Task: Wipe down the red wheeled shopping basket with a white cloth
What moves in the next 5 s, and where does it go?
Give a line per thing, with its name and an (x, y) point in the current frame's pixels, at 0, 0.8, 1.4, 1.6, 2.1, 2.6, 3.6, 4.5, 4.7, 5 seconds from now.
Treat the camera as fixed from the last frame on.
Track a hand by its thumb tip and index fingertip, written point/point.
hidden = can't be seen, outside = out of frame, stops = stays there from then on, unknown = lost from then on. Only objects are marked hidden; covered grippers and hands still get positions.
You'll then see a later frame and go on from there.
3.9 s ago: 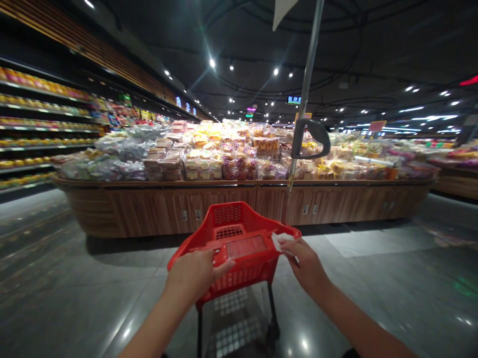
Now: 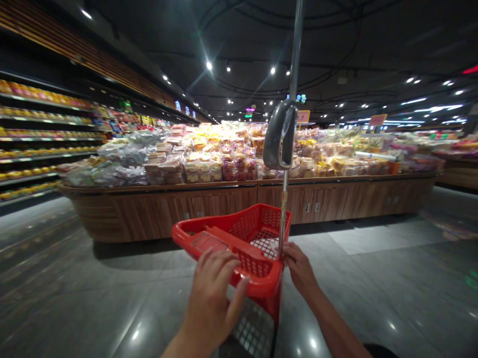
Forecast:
red wheeled shopping basket: (251, 255) (251, 265) (264, 266) (268, 266) (269, 264) (265, 261) (260, 260) (251, 257) hidden hidden
white cloth: (285, 258) (274, 277) (274, 262) (270, 268) (286, 259) (265, 264) (225, 233) (224, 218) (224, 216) (222, 221)
left hand: (243, 281)/(243, 265) (250, 293)/(241, 303) (236, 278)/(227, 287) (234, 276)/(225, 283) (234, 273)/(227, 272) (233, 273)/(216, 272) (220, 265)/(208, 272) (220, 268)/(206, 273) unknown
right hand: (287, 253)/(279, 249) (278, 279)/(267, 271) (282, 272)/(271, 262) (277, 278)/(265, 267) (290, 270)/(281, 258) (276, 265)/(264, 259) (230, 241)/(226, 245) unknown

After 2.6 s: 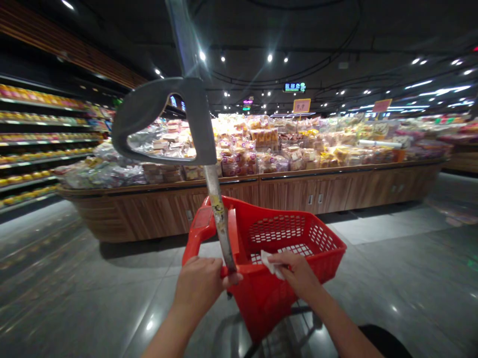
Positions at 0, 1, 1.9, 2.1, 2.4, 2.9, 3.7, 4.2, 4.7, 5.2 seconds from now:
red wheeled shopping basket: (270, 261) (264, 260) (255, 257) hidden hidden hidden (265, 261) (262, 258) (263, 257) (267, 258)
white cloth: (270, 263) (227, 231) (226, 215) (225, 213) (223, 218) (226, 237) (223, 246) (253, 260) (260, 259) (258, 263)
left hand: (236, 274)/(219, 274) (223, 266)/(210, 274) (223, 269)/(208, 275) unknown
right hand: (282, 264)/(270, 258) (233, 239)/(228, 244) unknown

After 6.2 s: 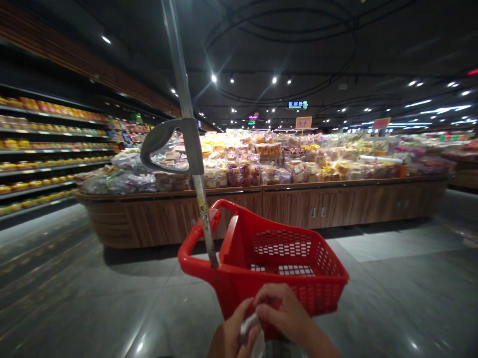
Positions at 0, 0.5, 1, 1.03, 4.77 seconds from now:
white cloth: (252, 332) (256, 339) (260, 345) (260, 345) hidden
right hand: (257, 309)/(257, 311) (265, 246)/(269, 252) (261, 272)/(264, 277) (261, 280)/(262, 284) unknown

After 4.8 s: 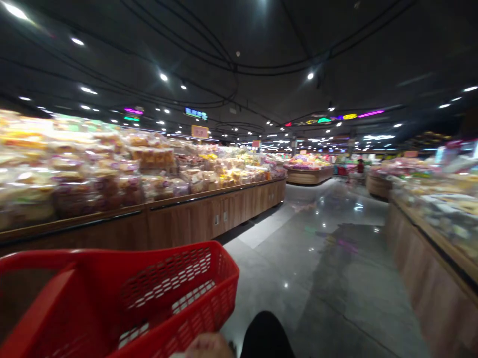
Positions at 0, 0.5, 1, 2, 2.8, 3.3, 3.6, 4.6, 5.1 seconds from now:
red wheeled shopping basket: (131, 303) (145, 332) (151, 337) (145, 327) (141, 325) (136, 334) (135, 337) (127, 338) (120, 337)
white cloth: hidden (113, 341) outside (189, 302) (158, 323) (208, 303) (186, 320) (216, 310) (186, 355)

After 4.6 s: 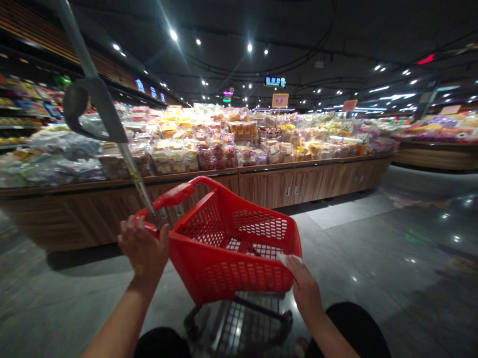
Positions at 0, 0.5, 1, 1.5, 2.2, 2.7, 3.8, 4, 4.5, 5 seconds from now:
red wheeled shopping basket: (230, 247) (226, 244) (226, 238) (226, 238) (225, 237) (222, 237) (216, 239) (215, 240) (213, 241) (211, 242)
white cloth: (288, 261) (267, 278) (260, 286) (273, 262) (271, 258) (275, 253) (247, 277) (247, 273) (255, 263) (246, 257)
left hand: (172, 228)/(149, 217) (246, 259)/(244, 266) (229, 258)/(231, 263) (237, 257)/(235, 263) (240, 258)/(238, 269) (235, 260)/(232, 273) (234, 265)/(233, 266) (249, 271)/(239, 260) (243, 280)/(235, 291) (232, 290)/(224, 302)
right hand: (298, 274)/(285, 258) (277, 296)/(261, 283) (274, 309)/(257, 296) (278, 267)/(274, 260) (276, 261)/(269, 262) (276, 253)/(272, 255) (251, 280)/(246, 279) (256, 278)/(248, 283) (263, 263)/(256, 260) (258, 254)/(252, 254)

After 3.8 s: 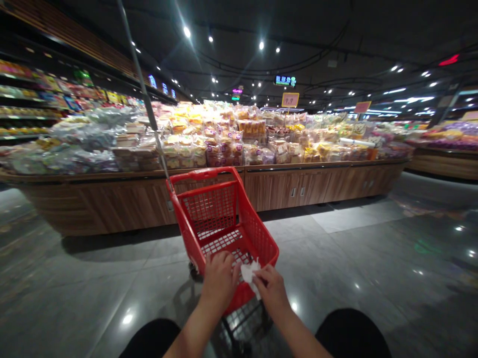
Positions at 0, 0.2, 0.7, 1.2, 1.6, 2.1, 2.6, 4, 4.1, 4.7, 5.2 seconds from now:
red wheeled shopping basket: (222, 235) (221, 235) (218, 236) (217, 238) (214, 241) (213, 243) (211, 244) (220, 243) (223, 243) stops
white cloth: (251, 274) (251, 271) (259, 261) (251, 255) (257, 252) (245, 273) (249, 269) (244, 250) (241, 256) (247, 250) (237, 258)
left hand: (239, 261)/(237, 262) (254, 268)/(243, 257) (247, 277)/(238, 288) (236, 286)/(227, 297) (227, 295)/(218, 306) (215, 299)/(208, 308) (247, 295)/(236, 296) (221, 308)/(212, 306) (221, 305)/(212, 304) (222, 303)/(208, 299) (213, 301)/(201, 299)
right hand: (255, 278)/(249, 277) (259, 277)/(251, 280) (267, 262)/(260, 258) (262, 252)/(257, 252) (272, 249)/(264, 246) (248, 278)/(239, 277) (251, 275)/(246, 277) (250, 250)/(243, 246) (247, 255)/(238, 252) (250, 255)/(240, 254) (242, 258)/(233, 258)

